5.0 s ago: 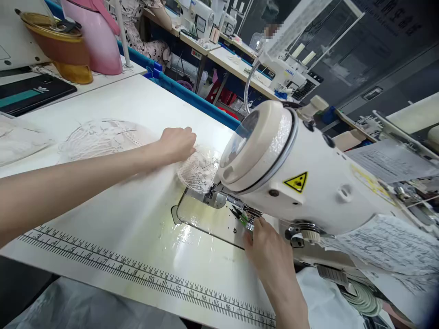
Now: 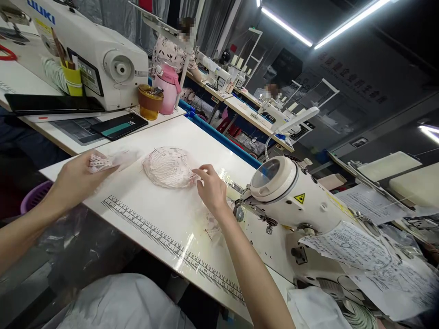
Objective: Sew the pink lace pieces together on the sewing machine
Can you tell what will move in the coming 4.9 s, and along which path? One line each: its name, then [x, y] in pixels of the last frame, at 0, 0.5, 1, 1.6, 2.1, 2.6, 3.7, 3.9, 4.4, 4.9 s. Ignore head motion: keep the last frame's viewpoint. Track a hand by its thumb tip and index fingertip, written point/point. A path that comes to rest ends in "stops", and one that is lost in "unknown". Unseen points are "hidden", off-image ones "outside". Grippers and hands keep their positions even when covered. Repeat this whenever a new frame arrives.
green thread snips: [259, 263] [259, 263] [259, 263] [259, 263] [259, 263] [259, 263] [259, 263] [250, 246] [273, 257] [273, 257]
pink lace piece: [211, 226] [211, 226] [211, 226] [211, 226] [212, 208] [224, 203] [232, 193] [242, 188] stops
pink lace piece: [110, 162] [91, 161] [153, 222] [173, 235] [202, 236] [207, 240] [220, 242] [228, 242] [234, 243] [221, 232]
pink lace piece: [118, 158] [107, 153] [137, 130] [169, 161] stops
left hand: [121, 165]/[108, 167] [86, 149]/[100, 147] [142, 122]/[148, 120] [197, 184]/[198, 173] [182, 241]/[204, 224] [189, 251]/[210, 245] [234, 188]/[232, 191] [230, 217]/[230, 214] [237, 224]/[226, 222] [226, 213]/[224, 209]
right hand: [201, 179]/[191, 172] [190, 162]/[188, 165] [172, 248]/[166, 252] [189, 254]/[181, 253] [220, 202]/[206, 187] [223, 208]/[206, 188] [241, 256]/[235, 239] [263, 265]/[250, 246] [235, 231]/[232, 216] [234, 225]/[234, 217]

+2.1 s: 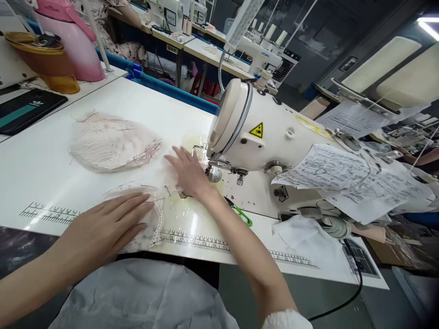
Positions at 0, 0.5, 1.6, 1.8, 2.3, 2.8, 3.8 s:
green thread snips: [239, 212] [239, 212] [239, 212] [231, 201] [255, 204] stops
pink lace piece: [180, 178] [189, 168] [197, 155] [200, 146] [200, 146] [200, 146] hidden
pink lace piece: [143, 216] [161, 216] [183, 212] [186, 212] [189, 209] [182, 202] [192, 197]
left hand: [144, 222]/[160, 199] [156, 229]/[180, 216] [202, 150]/[203, 153] [197, 181]/[202, 178] [204, 186]/[197, 187] [195, 178]/[196, 175] [205, 183]/[209, 179]
right hand: [187, 169]/[166, 158] [191, 174]/[165, 159] [218, 215]/[209, 201] [244, 214]/[228, 201] [202, 194]/[199, 179] [207, 188]/[207, 180] [218, 186]/[206, 182]

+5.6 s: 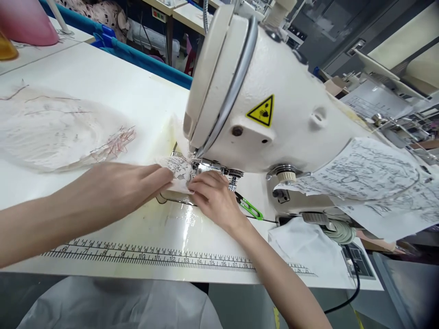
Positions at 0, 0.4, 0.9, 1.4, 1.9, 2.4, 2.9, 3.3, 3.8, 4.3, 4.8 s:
pink lace piece: [176, 174] [183, 177] [184, 181] [185, 180] [182, 177] [179, 174] [179, 162] [180, 159] [180, 156] stops
left hand: [159, 183]/[159, 185] [172, 175]/[180, 186] [175, 182]/[194, 178] [176, 185]/[193, 178] [177, 184]/[193, 178] [168, 184]/[191, 176] [173, 186]/[188, 174] [176, 185]/[189, 172] [183, 187]/[188, 172] [181, 188]/[193, 175] [177, 183]/[195, 178]
right hand: [194, 189]/[186, 189] [196, 185]/[189, 176] [195, 186]/[188, 189] [198, 185]/[189, 188] [196, 186]/[189, 187] [192, 183]/[182, 186] [191, 182]/[183, 188] [193, 183]/[188, 186] [199, 181]/[192, 183] [202, 179]/[195, 179] [203, 180]/[194, 177]

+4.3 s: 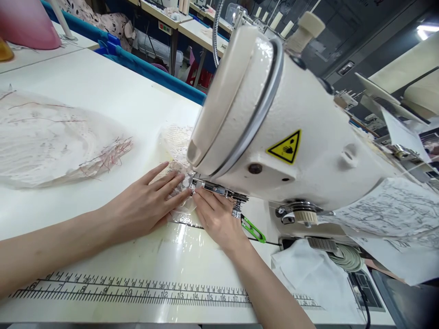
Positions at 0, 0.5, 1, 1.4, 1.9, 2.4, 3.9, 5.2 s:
pink lace piece: [180, 169] [179, 168] [177, 165] [177, 167] [172, 162] stops
left hand: [178, 207]/[191, 191] [173, 201]/[193, 195] [171, 197]/[186, 195] [174, 198]/[169, 206] [174, 208]/[189, 198] [172, 210]/[192, 196] [175, 206]/[193, 191] [169, 198]/[182, 197]
right hand: [202, 197]/[194, 196] [202, 197]/[192, 194] [198, 197]/[188, 196] [185, 207]/[180, 205] [178, 214]/[173, 220] [180, 215]/[175, 220] [198, 206]/[189, 213] [185, 210]/[184, 205]

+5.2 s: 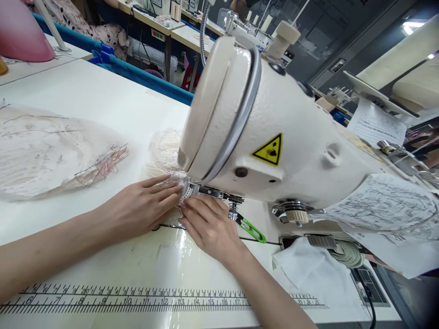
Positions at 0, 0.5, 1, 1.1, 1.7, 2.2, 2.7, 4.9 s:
pink lace piece: [167, 164] [165, 160] [165, 159] [165, 159] [166, 159] [167, 151] stops
pink lace piece: [52, 153] [52, 153] [52, 153] [52, 153] [52, 153] [52, 153] [52, 153] [148, 304]
left hand: [167, 203]/[180, 202] [174, 208]/[188, 195] [174, 210]/[192, 198] [174, 210]/[191, 197] [178, 204]/[187, 196] [178, 204]/[187, 192] [177, 203]/[186, 192] [167, 216]/[160, 215]
right hand: [183, 215]/[182, 209] [187, 211]/[186, 202] [192, 208]/[192, 196] [193, 207]/[192, 195] [194, 203]/[195, 192] [191, 204]/[191, 196] [187, 206]/[190, 194] [205, 198]/[205, 198]

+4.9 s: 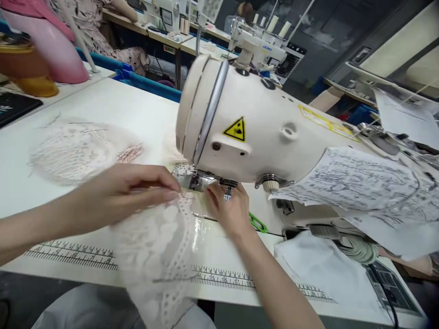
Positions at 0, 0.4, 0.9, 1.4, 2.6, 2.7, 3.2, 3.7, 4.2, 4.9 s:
pink lace piece: [156, 251] [170, 227] [175, 218] [176, 216] [175, 196] [177, 195] [180, 190] [181, 191] [181, 190] [178, 184]
left hand: [171, 190]/[168, 195] [187, 207]/[190, 194] [192, 200]/[196, 184] [193, 199]/[195, 183] unknown
right hand: [208, 187]/[208, 188] [208, 196]/[195, 189] [208, 193]/[199, 185] [208, 191]/[199, 183] [196, 208]/[193, 207] [197, 207]/[194, 208] [194, 206]/[190, 211] [196, 206]/[188, 207] [200, 202]/[192, 202] [190, 199]/[182, 201]

